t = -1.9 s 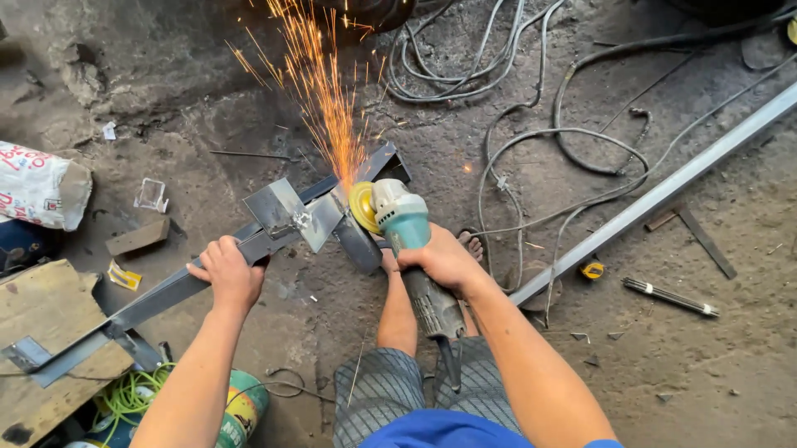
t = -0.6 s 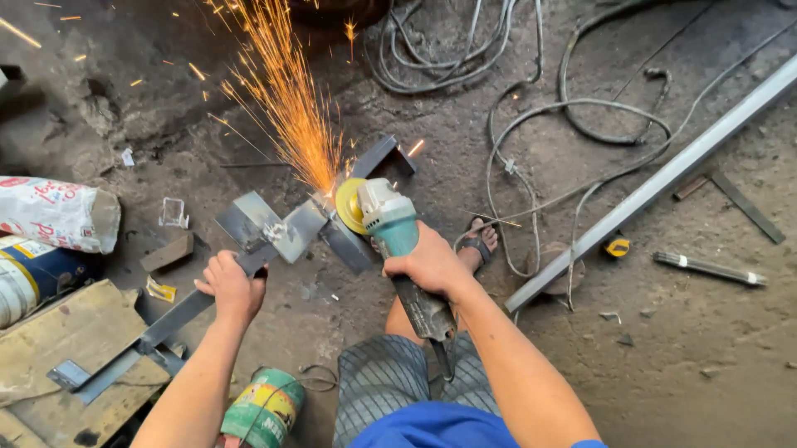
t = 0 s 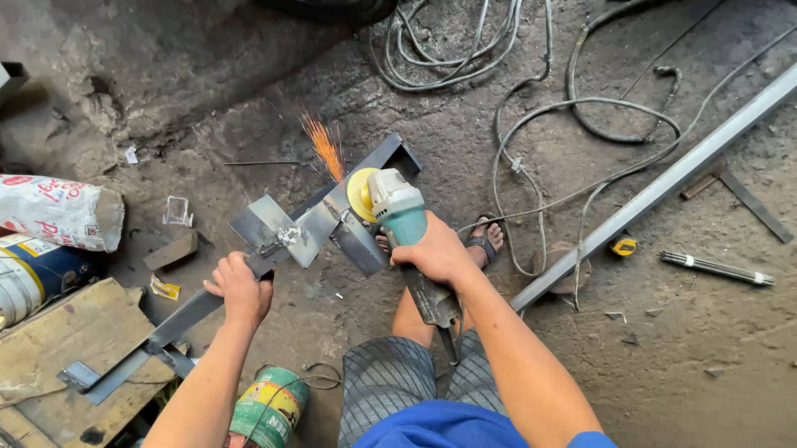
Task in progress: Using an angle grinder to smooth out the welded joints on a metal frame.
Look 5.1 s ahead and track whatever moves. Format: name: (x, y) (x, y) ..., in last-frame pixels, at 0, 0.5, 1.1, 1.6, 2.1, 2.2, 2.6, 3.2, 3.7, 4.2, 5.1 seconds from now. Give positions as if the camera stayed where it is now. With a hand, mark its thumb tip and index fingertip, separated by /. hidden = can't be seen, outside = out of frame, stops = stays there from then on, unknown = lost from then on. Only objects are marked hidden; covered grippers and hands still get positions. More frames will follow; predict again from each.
teal angle grinder with yellow disc: (407, 231) (403, 229) (401, 229) (398, 242) (397, 227) (395, 228) (399, 233) (436, 239) (413, 227) (404, 221) (410, 228)
right hand: (392, 256)/(411, 225) (386, 259)/(404, 225) (384, 261)/(407, 225) (382, 271)/(401, 235) (383, 261)/(398, 233) (382, 262)/(395, 234) (384, 263)/(397, 237) (428, 271)/(432, 254) (412, 262)/(418, 244) (403, 260)/(411, 242) (396, 264)/(408, 239)

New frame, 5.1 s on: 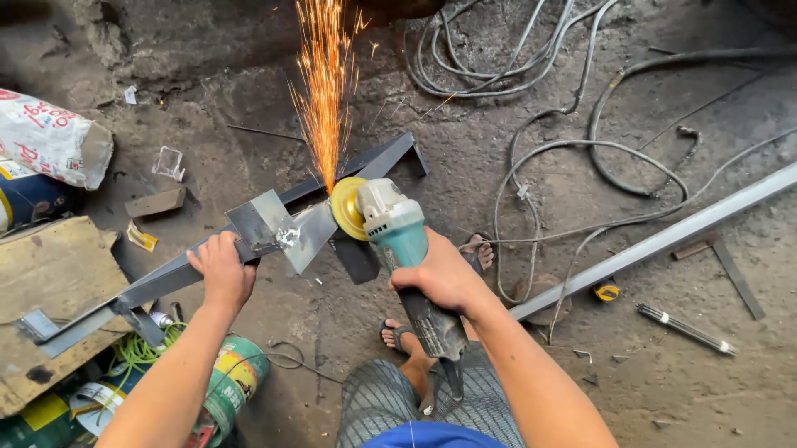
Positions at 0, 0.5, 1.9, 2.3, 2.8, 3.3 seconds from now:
teal angle grinder with yellow disc: (407, 249) (407, 248) (393, 235) (387, 235) (387, 226) (393, 242)
left hand: (242, 271)/(234, 243) (241, 273)/(231, 243) (247, 262)/(230, 238) stops
right hand: (386, 285)/(403, 258) (380, 283)/(408, 249) (367, 276)/(401, 234) (359, 272)/(395, 232) (358, 265)/(396, 224) (369, 276)/(403, 235)

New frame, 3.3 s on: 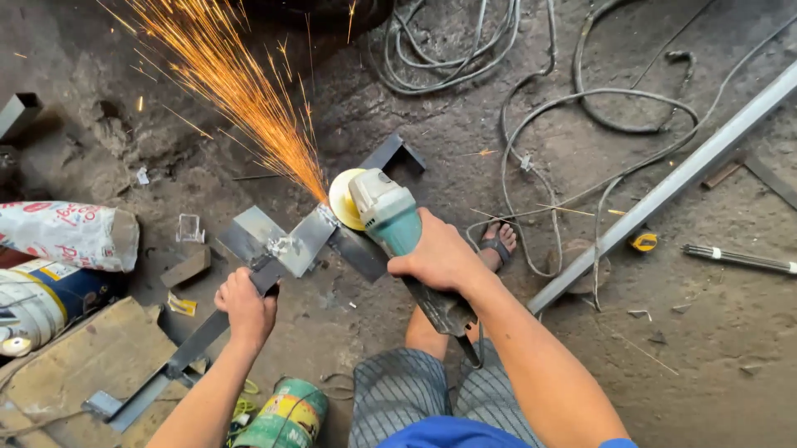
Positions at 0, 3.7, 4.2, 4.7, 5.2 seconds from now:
teal angle grinder with yellow disc: (400, 235) hidden hidden (475, 335) (340, 327)
welded steel frame: (257, 283) (250, 289) (278, 284) (228, 320) (208, 332)
left hand: (275, 292)/(251, 278) (254, 339)/(244, 329) (256, 324)/(254, 312) (272, 348)/(264, 338) (214, 321)/(207, 311)

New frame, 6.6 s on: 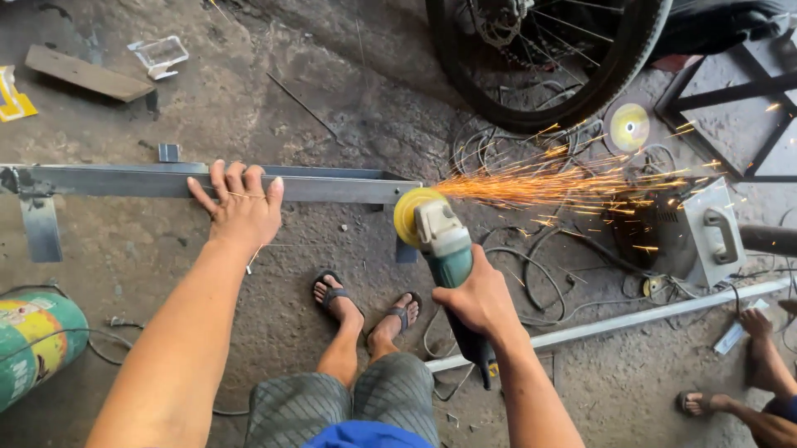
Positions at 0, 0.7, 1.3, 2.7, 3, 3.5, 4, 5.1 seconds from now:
teal angle grinder with yellow disc: (451, 266) (470, 264) (464, 234) (440, 233) (436, 238) (427, 246) (441, 238) (437, 223)
welded steel frame: (212, 183) (217, 177) (216, 177) (258, 173) (260, 175) (252, 172) (228, 176) hidden
left hand: (278, 186)/(259, 178) (275, 181)/(257, 172) (279, 176)/(260, 172) (253, 174)/(238, 173) (255, 173)/(228, 178) (254, 167)/(225, 173) (272, 175)/(238, 174) unknown
right hand: (429, 293)/(460, 258) (460, 297)/(480, 250) (464, 267)/(473, 217) (414, 246)/(455, 233) (414, 263)/(456, 236) (410, 272)/(451, 237) (419, 257)/(460, 232) (423, 259)/(455, 226)

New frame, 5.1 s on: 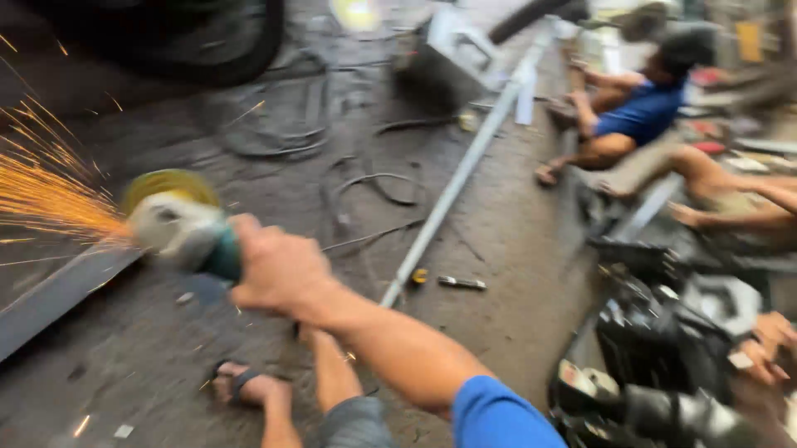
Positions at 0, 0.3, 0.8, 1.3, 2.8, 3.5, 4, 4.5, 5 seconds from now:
teal angle grinder with yellow disc: (217, 249) (218, 256) (224, 253) (253, 253) (248, 255) (263, 256) (260, 262) (262, 257) (262, 252)
right hand: (238, 292)/(240, 234) (241, 295)/(234, 234) (246, 294)/(244, 238) (260, 289)/(260, 224) (263, 287)/(256, 230) (271, 290)/(265, 227) (268, 296)/(263, 235) (272, 290)/(265, 231) (273, 285)/(268, 226)

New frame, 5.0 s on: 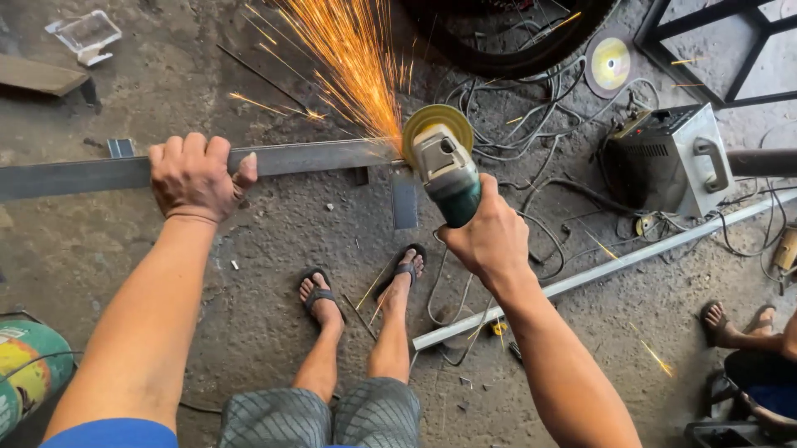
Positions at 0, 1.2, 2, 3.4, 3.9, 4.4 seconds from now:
teal angle grinder with yellow disc: (457, 202) (450, 202) (482, 209) (456, 207) (450, 210) (468, 206)
welded steel frame: (189, 168) (192, 165) (154, 169) (213, 167) (191, 171) (193, 170)
left hand: (253, 162)/(216, 161) (246, 153)/(209, 159) (261, 147)/(230, 150) (291, 198)/(216, 159) (238, 203)/(193, 169) (238, 200)/(195, 165)
right hand: (446, 232)/(475, 185) (439, 229)/(469, 183) (457, 240)/(496, 200) (449, 227)/(445, 219) (440, 228)/(437, 219) (459, 223)/(448, 212)

